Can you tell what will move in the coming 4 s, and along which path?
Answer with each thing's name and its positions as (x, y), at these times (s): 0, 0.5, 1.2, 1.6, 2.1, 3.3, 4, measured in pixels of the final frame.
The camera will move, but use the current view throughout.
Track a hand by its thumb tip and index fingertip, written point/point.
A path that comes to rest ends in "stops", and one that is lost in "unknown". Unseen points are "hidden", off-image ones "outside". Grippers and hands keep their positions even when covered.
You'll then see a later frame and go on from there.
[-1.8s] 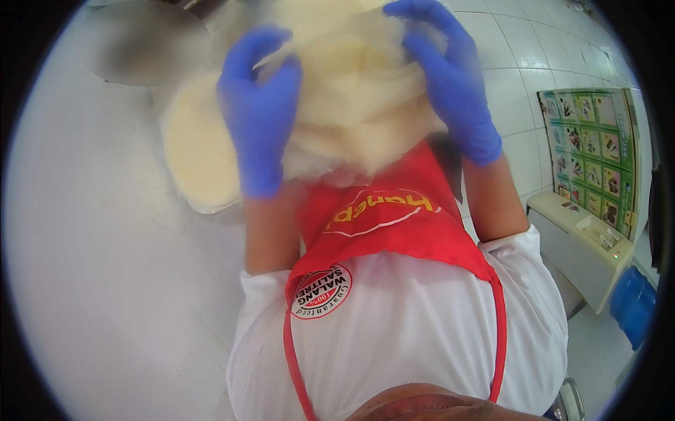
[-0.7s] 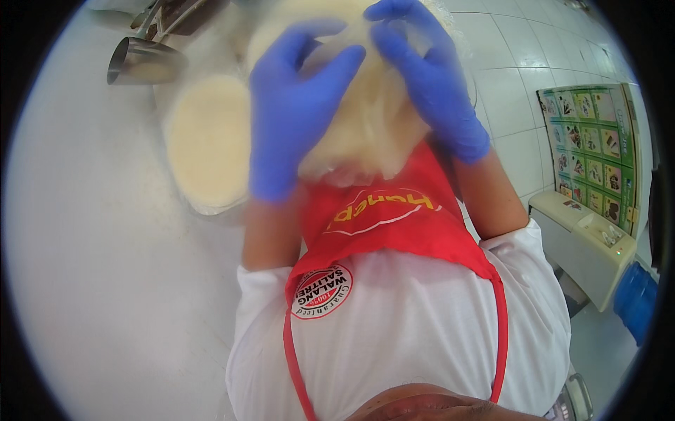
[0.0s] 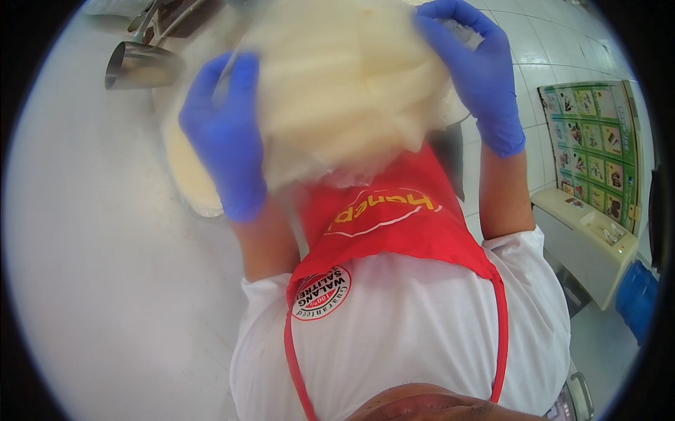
thin round pastry wrapper: (380, 84) (375, 112) (388, 84) (391, 88) (365, 84) outside outside
thin round pastry wrapper: hidden hidden (283, 97) (277, 94) (191, 115) (207, 132) (219, 137)
left hand: (249, 61)/(241, 56) (328, 55)/(307, 20) (241, 50)/(232, 46) (223, 55)/(225, 52) (93, 138)/(104, 126) (152, 167)/(142, 158) (195, 194)/(173, 179)
right hand: (418, 26)/(418, 16) (396, 65)/(386, 52) (434, 55)/(410, 32) (436, 67)/(405, 53) (467, 66)/(426, 19) unknown

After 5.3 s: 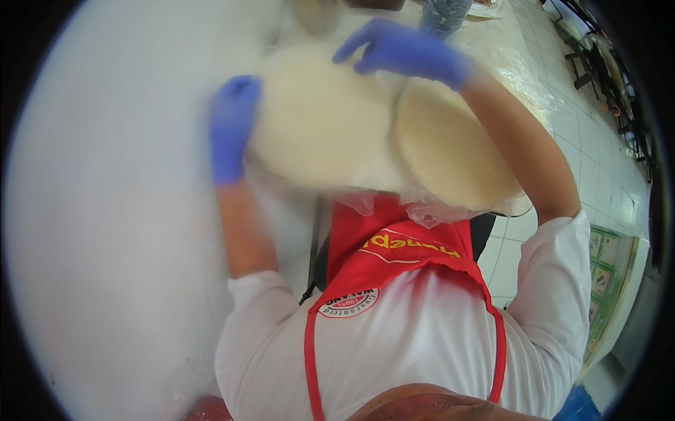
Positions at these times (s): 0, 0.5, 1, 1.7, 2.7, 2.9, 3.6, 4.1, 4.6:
thin round pastry wrapper: (319, 118) (325, 113) (325, 99) (325, 99) (325, 99) (325, 99) (325, 99) (325, 99) hidden
thin round pastry wrapper: (454, 145) (454, 145) (457, 145) (464, 133) (497, 157) (508, 170) (550, 199) (594, 237) (517, 172)
left hand: (257, 87)/(255, 82) (271, 94)/(261, 78) (302, 118)/(299, 95) (423, 107)/(402, 72) (415, 84)/(407, 76) (410, 80)/(402, 73) (435, 60)/(429, 48) (406, 76)/(389, 42) (502, 92)/(503, 75)
right hand: (367, 69)/(341, 58) (367, 69)/(346, 59) (415, 95)/(406, 88) (461, 126)/(457, 120) (526, 193)/(535, 143) (552, 209)/(560, 161) (585, 254)/(598, 209) (604, 257)/(616, 216) (571, 141)/(554, 56)

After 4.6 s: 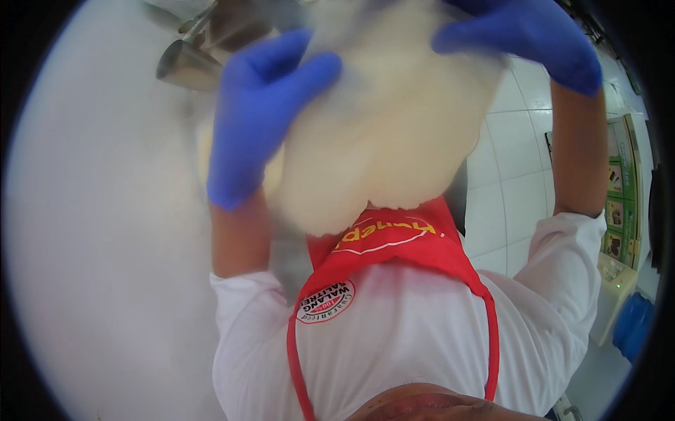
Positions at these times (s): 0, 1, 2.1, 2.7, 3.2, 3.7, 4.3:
thin round pastry wrapper: (380, 126) (237, 163) (251, 142) (246, 138) (248, 138) (248, 138) (256, 137)
left hand: (334, 62)/(340, 42) (174, 200)/(175, 191) (233, 194)/(222, 179) (261, 177)/(253, 161) (285, 171)/(280, 164) (285, 170)/(282, 166) (208, 154)/(205, 146)
right hand: (430, 53)/outside (209, 84)/(194, 72) (280, 85)/(255, 89) (280, 88)/(247, 85) (278, 90)/(249, 86) (283, 84)/(252, 85) (268, 88)/(249, 86)

